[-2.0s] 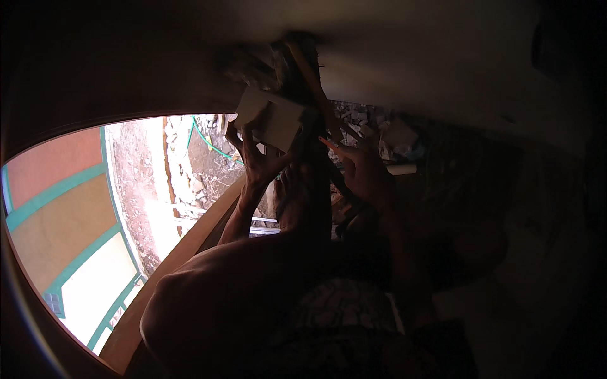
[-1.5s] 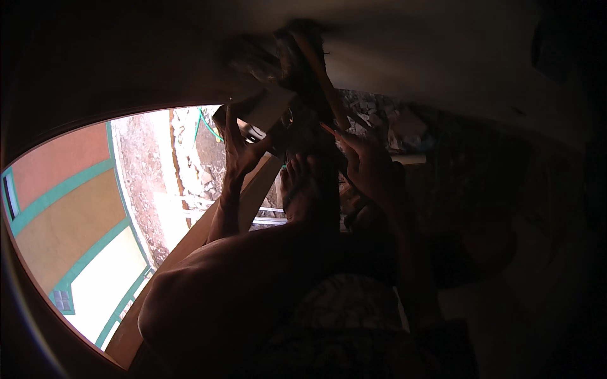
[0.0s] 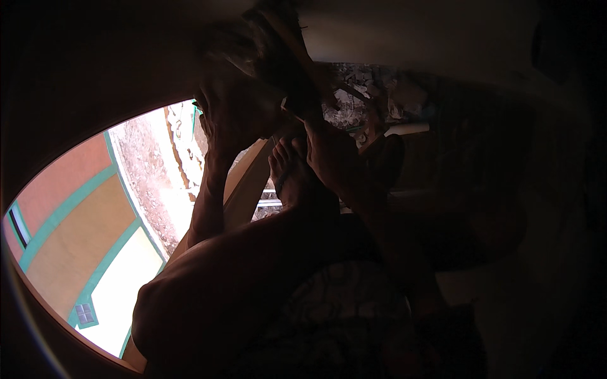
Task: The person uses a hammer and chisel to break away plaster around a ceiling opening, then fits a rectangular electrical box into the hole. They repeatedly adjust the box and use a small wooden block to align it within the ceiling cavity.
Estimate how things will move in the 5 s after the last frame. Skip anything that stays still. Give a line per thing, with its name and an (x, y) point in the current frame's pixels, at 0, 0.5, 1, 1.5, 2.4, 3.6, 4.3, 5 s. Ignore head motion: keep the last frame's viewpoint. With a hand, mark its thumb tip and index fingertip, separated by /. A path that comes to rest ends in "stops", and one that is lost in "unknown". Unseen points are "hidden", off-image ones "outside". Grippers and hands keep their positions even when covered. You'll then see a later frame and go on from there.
grey plastic electrical box: (247, 104) (256, 90) (257, 89) (259, 89) (262, 87) (270, 89) (273, 90) (268, 87)
orange hacksaw blade: hidden (355, 155) (358, 156) (359, 153) (357, 150) (371, 156) stops
left hand: (261, 95)/(248, 69) (262, 77)/(248, 52) (264, 76)/(247, 50) (265, 78)/(246, 51) (279, 78)/(258, 51) (294, 90)/(272, 59) (298, 93)/(273, 64) (292, 86)/(265, 56)
right hand: (307, 136)/(305, 115) (303, 115)/(294, 104) (296, 106)/(293, 104) (289, 110)/(289, 111) (289, 104)/(294, 112) (313, 117)/(312, 117) (304, 124)/(304, 109) (317, 121)/(323, 106)

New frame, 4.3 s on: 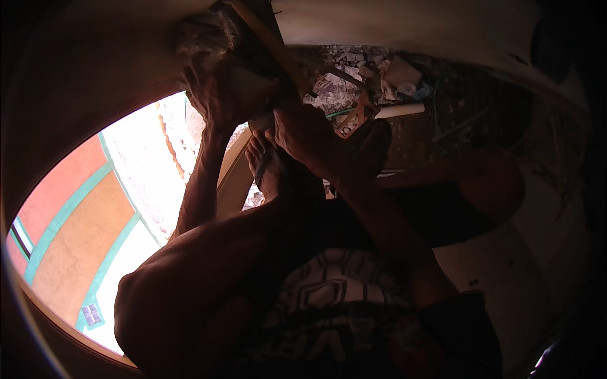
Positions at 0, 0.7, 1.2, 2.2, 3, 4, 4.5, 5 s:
grey plastic electrical box: (241, 87) (236, 84) (216, 97) (225, 100) (222, 102) (225, 100) (233, 102) (226, 99)
left hand: (267, 87)/(238, 61) (260, 80)/(230, 54) (232, 98)/(202, 76) (255, 97)/(223, 71) (230, 94)/(213, 77) (236, 92)/(210, 73) (243, 93)/(212, 74) (243, 96)/(201, 78)
right hand: (273, 117)/(272, 103) (286, 114)/(292, 98) (275, 119)/(277, 109) (275, 124)/(276, 111) (263, 125)/(265, 109) (270, 128)/(271, 116) (267, 132)/(268, 116) (268, 116)/(268, 112)

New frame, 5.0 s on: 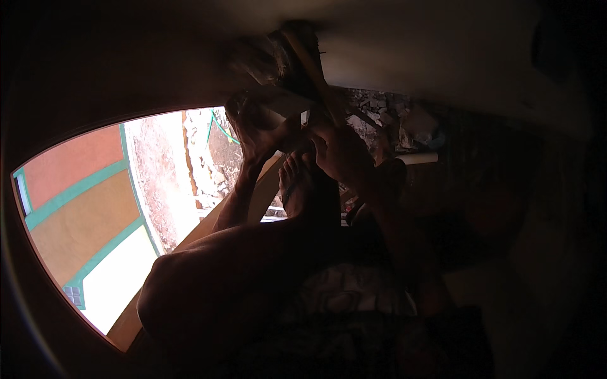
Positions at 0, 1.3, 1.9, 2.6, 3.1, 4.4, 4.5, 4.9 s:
left hand: (291, 116)/(255, 91) (315, 135)/(284, 93) (304, 128)/(260, 96) (298, 126)/(258, 99) (300, 126)/(254, 95) (303, 124)/(263, 96) stops
right hand: (312, 137)/(312, 133) (326, 141)/(320, 129) (323, 129)/(322, 126) (311, 119)/(312, 114) (313, 112)/(311, 106) (315, 110)/(317, 108) (316, 110)/(317, 108) (309, 111)/(313, 112)

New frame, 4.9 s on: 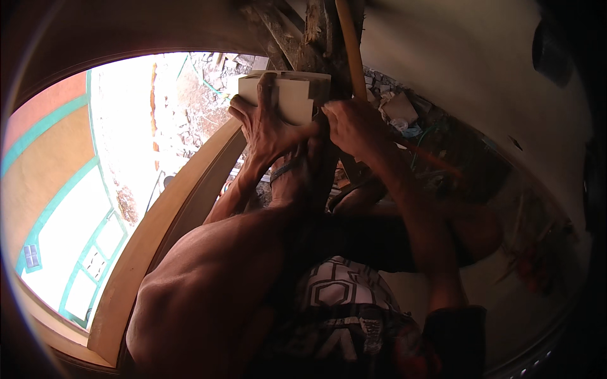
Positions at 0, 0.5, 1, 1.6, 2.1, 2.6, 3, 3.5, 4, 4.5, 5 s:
grey plastic electrical box: (283, 97) (282, 95) (283, 94) (285, 94) (247, 67) (224, 62) (225, 44) (207, 4) hidden hidden hidden
orange hacksaw blade: (391, 139) (385, 142) (392, 148) (395, 159) hidden hidden hidden hidden (304, 104) stops
left hand: (313, 126)/(271, 76) (311, 124)/(270, 76) (315, 125)/(278, 71) (314, 124)/(273, 70) (257, 90)/(212, 56) (199, 101)/(204, 41) (189, 71)/(225, 34) (110, 44)/outside unknown
right hand: (327, 114)/(329, 113) (328, 113)/(329, 113) (331, 116)/(334, 118) (328, 119)/(331, 121) (354, 110)/(354, 87) (298, 69)/(302, 44) (301, 67)/(303, 37) (308, 66)/(320, 43) unknown

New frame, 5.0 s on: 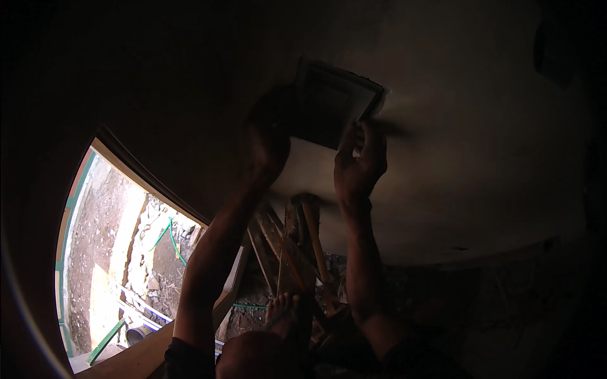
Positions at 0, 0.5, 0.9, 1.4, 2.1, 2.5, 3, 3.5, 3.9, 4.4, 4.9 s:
grey plastic electrical box: (336, 104) (339, 96) (341, 92) (342, 83) (336, 91) (321, 98) (297, 98) (297, 98) (300, 97) (301, 97) (305, 98)
left hand: (290, 108)/(284, 92) (295, 103)/(291, 94) (294, 94)/(295, 92) (291, 101)/(282, 76) (333, 129)/(298, 88) (334, 143)/(305, 89) (323, 124)/(292, 91) (322, 123)/(280, 93) (318, 119)/(290, 95) (320, 121)/(296, 98) (337, 126)/(283, 91)
right hand: (353, 128)/(359, 121) (359, 116)/(364, 116) (361, 113)/(377, 101) (367, 103)/(392, 75) (357, 109)/(385, 72) (342, 120)/(365, 84) (364, 135)/(388, 107) (355, 260)/(362, 240) (351, 268)/(352, 253) (347, 268)/(348, 254) (353, 220)/(355, 206)

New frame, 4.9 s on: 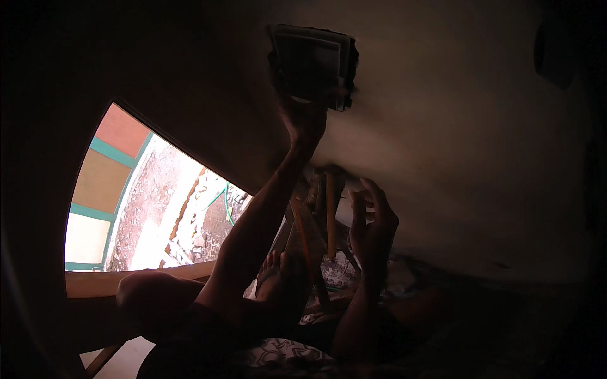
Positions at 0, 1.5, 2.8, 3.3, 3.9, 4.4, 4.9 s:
grey plastic electrical box: (311, 64) (340, 57) (326, 66) (311, 61) (332, 61) (336, 55) (333, 63)
left hand: (347, 92)/(290, 59) (329, 98)/(327, 103) (341, 91)/(295, 60) (331, 87)/(289, 64) (343, 92)/(290, 62) (346, 94)/(289, 61) (368, 93)/(296, 89)
right hand: (357, 194)/(364, 180) (360, 65)/(372, 67) (383, 241)/(397, 236) (374, 260)/(392, 242) (373, 253)/(390, 230) (379, 79)/(410, 66) (369, 57)/(396, 21)

